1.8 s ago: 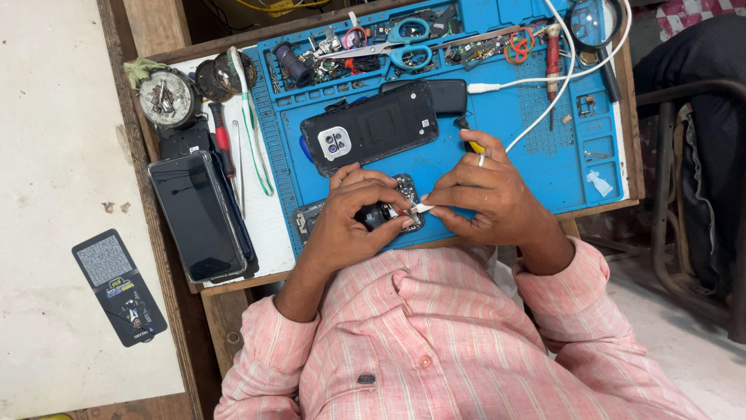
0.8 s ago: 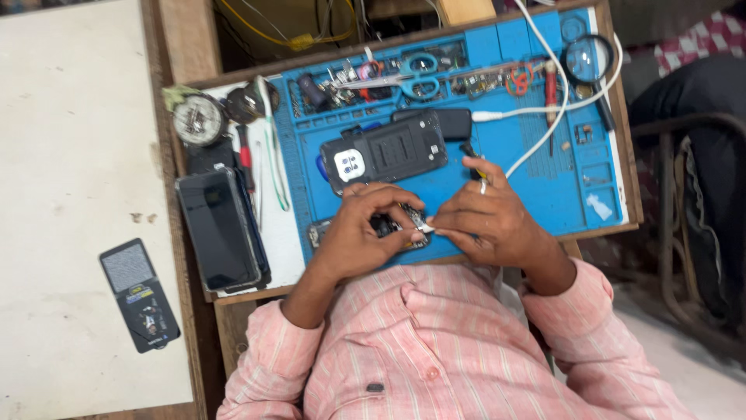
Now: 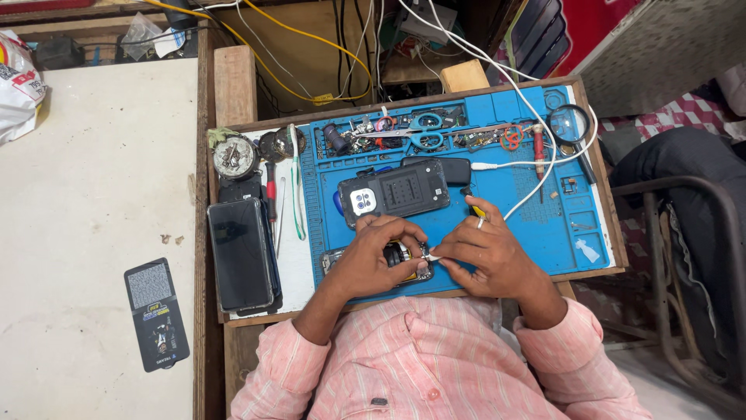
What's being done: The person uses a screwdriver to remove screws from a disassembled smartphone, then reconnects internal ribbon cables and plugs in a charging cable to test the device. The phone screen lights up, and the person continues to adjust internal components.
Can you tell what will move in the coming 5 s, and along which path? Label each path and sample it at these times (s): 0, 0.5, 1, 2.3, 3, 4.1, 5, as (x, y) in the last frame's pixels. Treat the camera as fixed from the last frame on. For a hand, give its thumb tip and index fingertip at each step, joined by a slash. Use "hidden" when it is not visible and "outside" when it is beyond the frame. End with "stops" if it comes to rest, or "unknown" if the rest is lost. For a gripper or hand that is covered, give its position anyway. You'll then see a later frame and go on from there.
left hand: (424, 268)/(422, 239) (418, 272)/(416, 230) (371, 295)/(364, 248) (364, 285)/(356, 246) unknown
right hand: (443, 262)/(438, 257) (446, 259)/(440, 256) (452, 260)/(439, 246) (452, 242)/(445, 232) (453, 243)/(448, 232) (447, 259)/(444, 239) (440, 284)/(431, 245)

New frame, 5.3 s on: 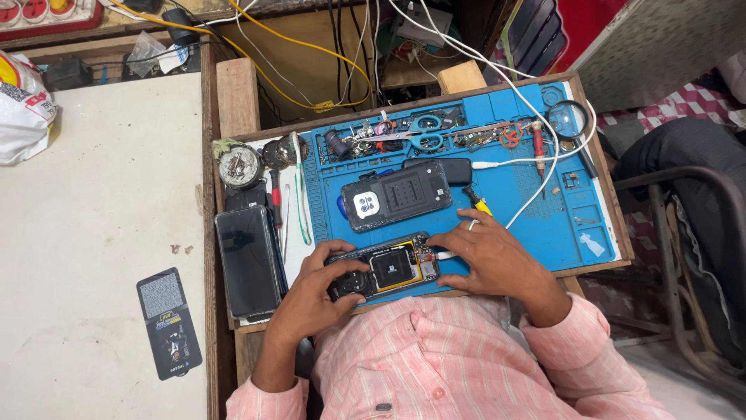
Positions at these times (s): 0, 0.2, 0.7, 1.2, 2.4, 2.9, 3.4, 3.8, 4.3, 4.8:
disassembled smartphone: (384, 267) (384, 267) (382, 271) (376, 275) (376, 246) stops
left hand: (360, 305)/(365, 268) (362, 312)/(368, 261) (354, 316)/(367, 270) (347, 317)/(344, 268) (346, 262)/(341, 245) (344, 268)/(339, 242) stops
right hand: (442, 284)/(432, 242) (439, 284)/(433, 250) (439, 285)/(432, 251) (438, 276)/(433, 256) (429, 237)/(426, 219) stops

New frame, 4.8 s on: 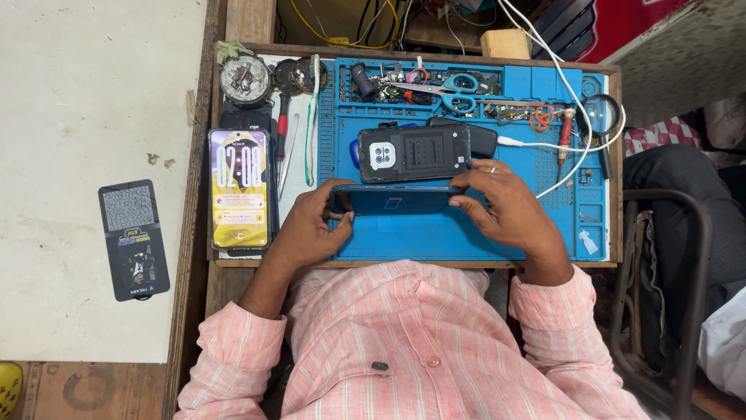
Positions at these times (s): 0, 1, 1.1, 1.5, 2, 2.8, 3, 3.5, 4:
disassembled smartphone: (395, 199) (395, 202) (395, 203) (391, 218) (393, 225) stops
white charging cable: (567, 177) (571, 177) (569, 177) (570, 179) (570, 186) (569, 186) (569, 186) (564, 191) (559, 192)
left hand: (351, 216)/(358, 189) (336, 214)/(358, 195) (335, 212)/(358, 197) (353, 230)/(364, 206) (367, 271)/(373, 214) (368, 264)/(380, 213) (363, 262)/(379, 217) (360, 259)/(379, 211) (367, 264)/(377, 209)
right hand: (452, 205)/(455, 186) (453, 212)/(457, 195) (452, 213)/(455, 197) (453, 232)/(452, 218) (460, 240)/(451, 229) (457, 239)/(460, 226) (463, 231)/(460, 224) (464, 229)/(459, 222) (456, 234)/(456, 222)

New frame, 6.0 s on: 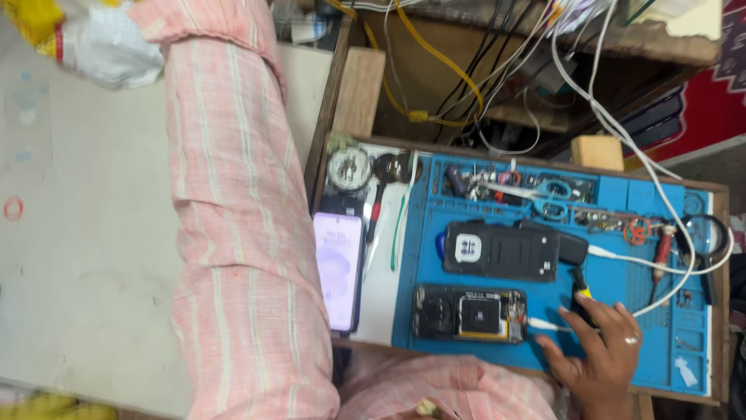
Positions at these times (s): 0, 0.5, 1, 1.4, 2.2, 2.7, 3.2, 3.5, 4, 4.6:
right hand: (537, 331)/(563, 307) (518, 334)/(549, 299) (533, 343)/(557, 306) (541, 366)/(560, 320) (554, 370)/(573, 326) (563, 371)/(577, 325) (555, 361)/(577, 321) (548, 344)/(566, 312) (549, 329)/(565, 310) (570, 284)/(581, 247)

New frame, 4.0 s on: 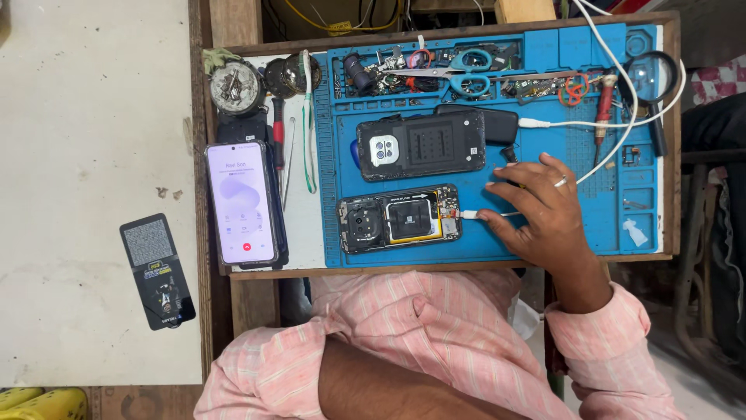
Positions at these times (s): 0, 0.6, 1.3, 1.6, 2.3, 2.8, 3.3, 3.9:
black phone back cover: (421, 146) (426, 149) (399, 150) (349, 151) (307, 161) (310, 166) (396, 154) (402, 148)
black power bank: (498, 124) (492, 133) (506, 116) (553, 83) (524, 102) stops
blue plastic case: (354, 152) (354, 152) (354, 152) (354, 152) (390, 150) (408, 159) (555, 97) (558, 70)
left hand: (406, 317)/(437, 252) (405, 199)/(420, 120) (375, 193)/(368, 105) (334, 198)/(313, 105) (291, 212)/(258, 122) (295, 216)/(262, 128) (372, 195)/(364, 110) (377, 187)/(378, 110)
right hand: (480, 214)/(490, 189) (495, 161)/(499, 115) (521, 142)/(539, 110) (561, 113)/(588, 91) (416, 171)/(401, 128) (415, 180)/(417, 137) (539, 120)/(567, 83) (549, 93)/(582, 55)

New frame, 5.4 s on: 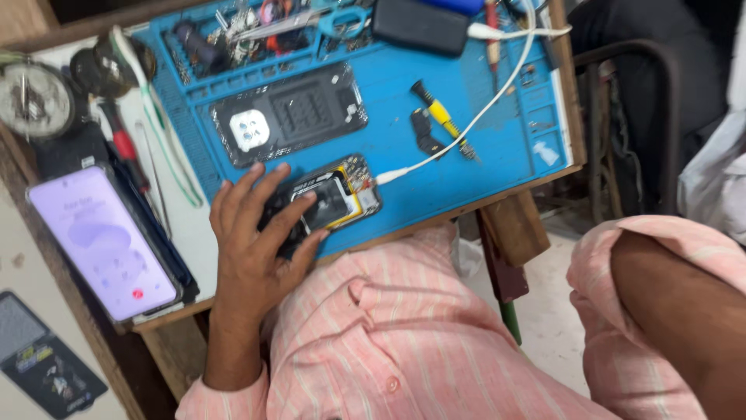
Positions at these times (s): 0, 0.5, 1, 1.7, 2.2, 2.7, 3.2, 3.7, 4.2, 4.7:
small black speaker module: (424, 131) (416, 155) (411, 154) (415, 153) (418, 152) (360, 123) (323, 123) stops
left hand: (324, 235)/(306, 195) (301, 248)/(240, 209) (300, 248)/(256, 206) (299, 249)/(263, 206) (302, 244)/(265, 200) (302, 241)/(263, 199) (301, 245)/(265, 202) (298, 247)/(257, 205) (304, 246)/(283, 208) (332, 251)/(326, 216)
right hand: (504, 181)/(512, 157) (417, 162)/(410, 132) (411, 153)/(421, 138) (370, 126)/(363, 113) (416, 169)/(426, 143) (375, 127)/(372, 116) (409, 197)/(405, 189) (405, 213)/(408, 206) (366, 170)/(371, 161) (338, 145)/(329, 132)

